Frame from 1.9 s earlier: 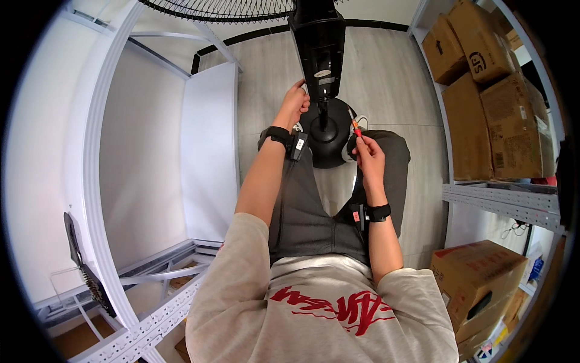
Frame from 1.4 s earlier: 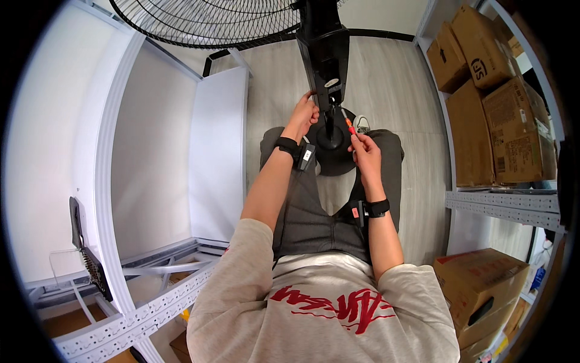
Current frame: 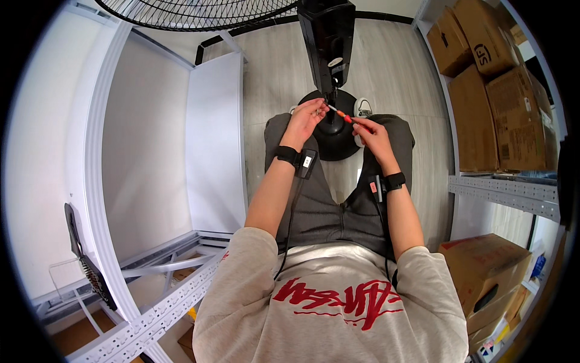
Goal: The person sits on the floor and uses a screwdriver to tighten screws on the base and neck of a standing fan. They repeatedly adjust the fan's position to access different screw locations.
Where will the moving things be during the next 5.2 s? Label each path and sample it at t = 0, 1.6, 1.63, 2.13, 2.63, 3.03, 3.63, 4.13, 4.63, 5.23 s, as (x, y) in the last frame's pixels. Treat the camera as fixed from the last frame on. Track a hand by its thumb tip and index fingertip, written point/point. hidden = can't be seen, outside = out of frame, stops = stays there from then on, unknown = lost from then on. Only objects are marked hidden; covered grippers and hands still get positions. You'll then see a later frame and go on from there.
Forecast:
black standing fan: (332, 53) (340, 58) stops
left hand: (318, 101)/(323, 100) (319, 97)/(319, 82) stops
right hand: (355, 127)/(352, 120) (345, 122)/(345, 120) (344, 122)/(344, 119) (349, 116)/(343, 121) (350, 114)/(344, 121) (348, 115)/(345, 123) (346, 116)/(342, 126) (349, 115)/(344, 125) (345, 118)/(344, 127) (349, 113)/(344, 122)

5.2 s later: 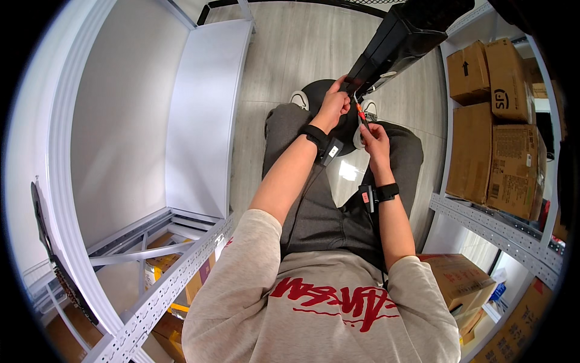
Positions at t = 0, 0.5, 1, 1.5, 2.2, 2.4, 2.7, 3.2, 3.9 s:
black standing fan: (384, 63) (382, 62) (382, 63) (385, 63) (384, 63) (387, 62) (387, 60) (396, 61) (393, 71)

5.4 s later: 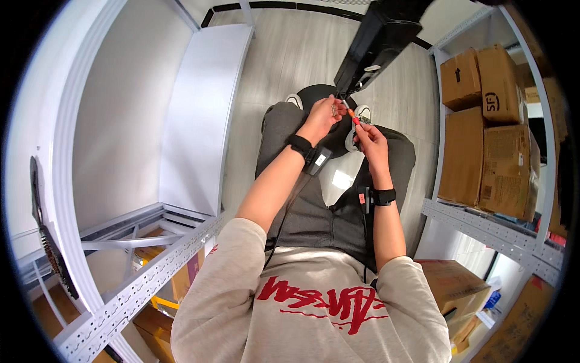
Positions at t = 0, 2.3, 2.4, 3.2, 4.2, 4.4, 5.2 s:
red and black screwdriver: (355, 120) (356, 127) (355, 128) (356, 127) (358, 126) (358, 125) (368, 117)
handful of small screws: (334, 111) (329, 111) (329, 111) (328, 111) (330, 110) (330, 110) (346, 101)
left hand: (334, 98)/(339, 102) (336, 100)/(340, 101) (337, 100)/(340, 101) (337, 100)/(339, 102) (338, 96)/(341, 98) (339, 97)/(341, 99) (355, 86)/(360, 86)
right hand: (359, 128)/(357, 127) (359, 135)/(357, 133) (359, 135)/(356, 133) (360, 134)/(357, 132) (361, 134)/(359, 131) (361, 134)/(362, 129) (370, 129)/(373, 121)

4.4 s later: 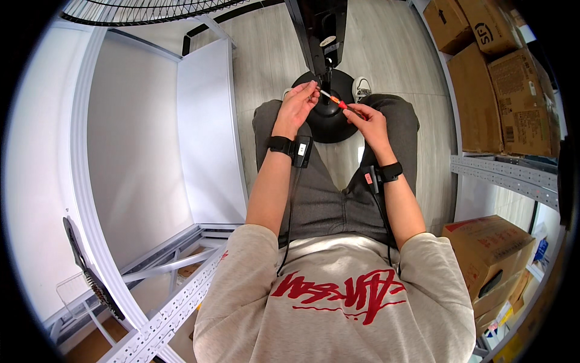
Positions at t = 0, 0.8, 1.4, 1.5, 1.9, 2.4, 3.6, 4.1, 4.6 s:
red and black screwdriver: (342, 104) (344, 94) (339, 83) stops
handful of small screws: (308, 99) (318, 85) (313, 83) (309, 85) hidden hidden hidden hidden hidden
left hand: (312, 83)/(316, 84) (320, 67)/(326, 65) (312, 69)/(319, 68) (307, 71)/(315, 69) (310, 72)/(304, 53) stops
right hand: (347, 112)/(348, 106) (348, 106)/(351, 97) (343, 94)/(349, 86) (342, 91)/(347, 85) (339, 86)/(343, 84) (341, 89)/(345, 94) (340, 92)/(347, 98) (340, 94)/(347, 98) (340, 94)/(350, 94)

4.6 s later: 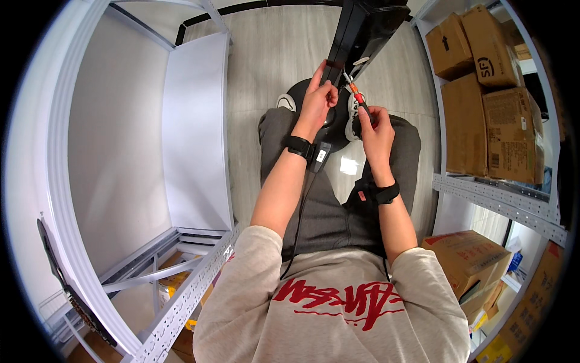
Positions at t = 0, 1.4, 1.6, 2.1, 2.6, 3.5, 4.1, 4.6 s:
right hand: (361, 110)/(369, 112) (362, 105)/(359, 113) (360, 107)/(360, 116) (363, 103)/(352, 114) (361, 102)/(357, 109) (362, 100)/(366, 101) (364, 99)/(354, 105) (363, 104)/(359, 104)

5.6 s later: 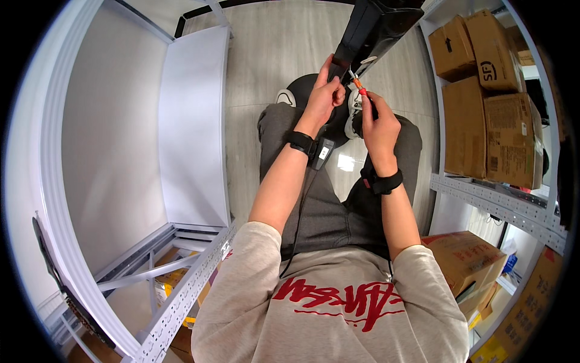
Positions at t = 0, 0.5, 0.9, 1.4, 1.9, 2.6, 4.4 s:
red and black screwdriver: (362, 92) (361, 93) (364, 111) (352, 121) (355, 121) (359, 121) (383, 82)
left hand: (339, 79)/(334, 59) (338, 79)/(333, 59) (327, 88)/(329, 82) (323, 94)/(326, 94) (327, 94)/(328, 91) (334, 93)/(335, 91) (328, 88)/(334, 91)
right hand: (364, 98)/(372, 93) (361, 101)/(368, 94) (365, 119)/(368, 113) (353, 128)/(354, 123) (356, 129)/(358, 123) (363, 127)/(361, 123) (387, 89)/(389, 87)

